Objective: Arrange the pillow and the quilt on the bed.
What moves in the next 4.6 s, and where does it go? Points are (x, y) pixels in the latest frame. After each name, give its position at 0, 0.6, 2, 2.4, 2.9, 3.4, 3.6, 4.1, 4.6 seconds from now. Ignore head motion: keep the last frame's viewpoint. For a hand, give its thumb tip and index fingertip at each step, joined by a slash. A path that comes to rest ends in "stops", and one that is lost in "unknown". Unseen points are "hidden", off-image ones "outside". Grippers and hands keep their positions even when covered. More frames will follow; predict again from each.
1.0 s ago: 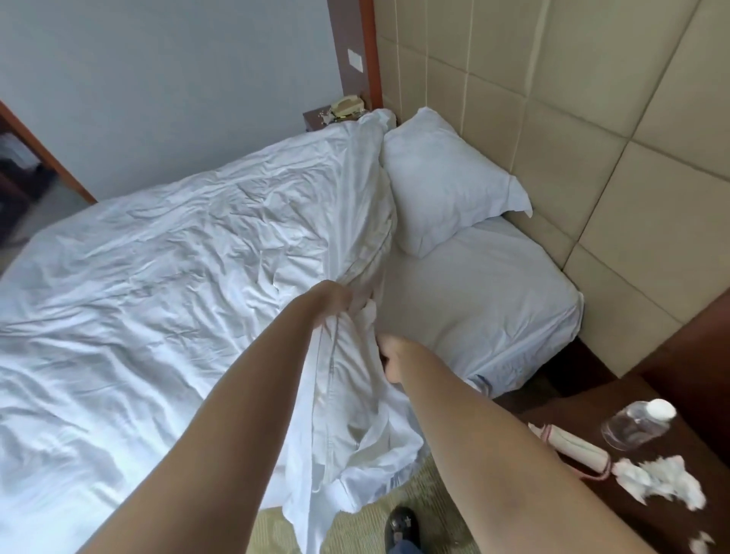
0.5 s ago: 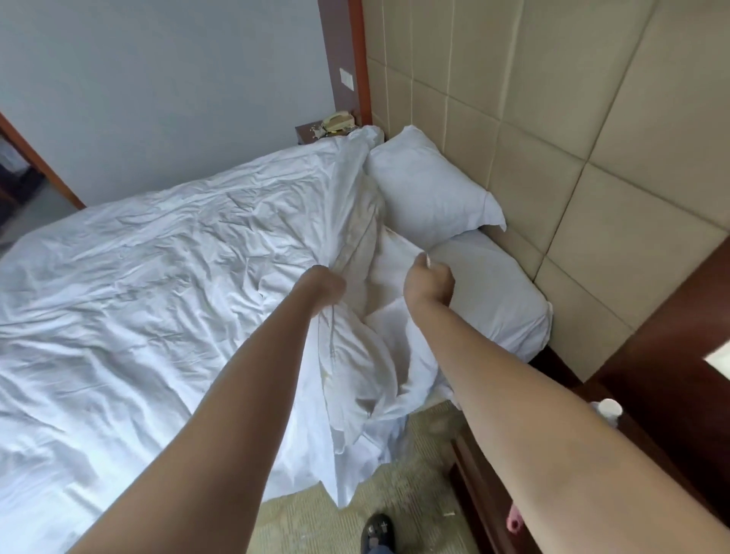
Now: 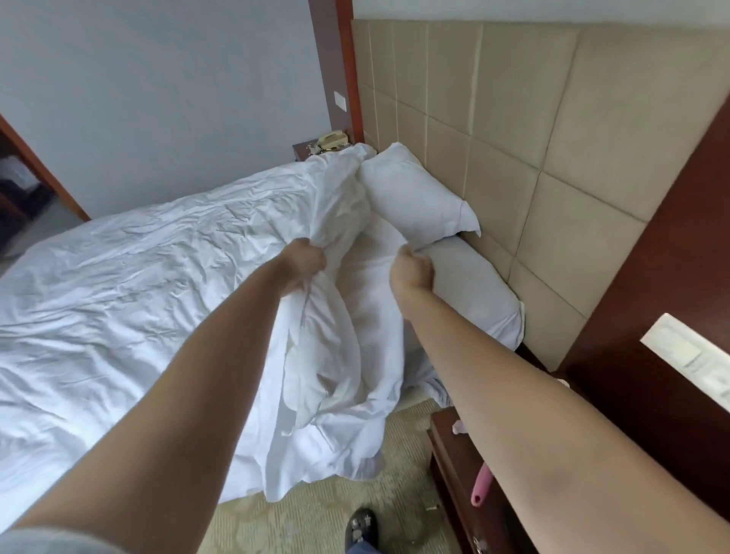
white quilt: (200, 295) (222, 278) (304, 221) (304, 209) (297, 217) (299, 221) (306, 197) (312, 208) (309, 211)
left hand: (319, 265)/(326, 261) (363, 306)/(392, 303) (393, 254)/(398, 258) (378, 241)/(388, 245) (367, 241)/(376, 238) (366, 249)/(365, 241) (375, 214)/(366, 203) (385, 247)/(391, 237) (382, 244)/(392, 234)
right hand: (415, 247)/(407, 263) (366, 275)/(386, 286) (433, 265)/(435, 270) (412, 249)/(410, 247) (395, 240)/(397, 248) (381, 240)/(387, 249) (387, 194)/(391, 198) (397, 242)/(409, 248) (427, 233)/(435, 233)

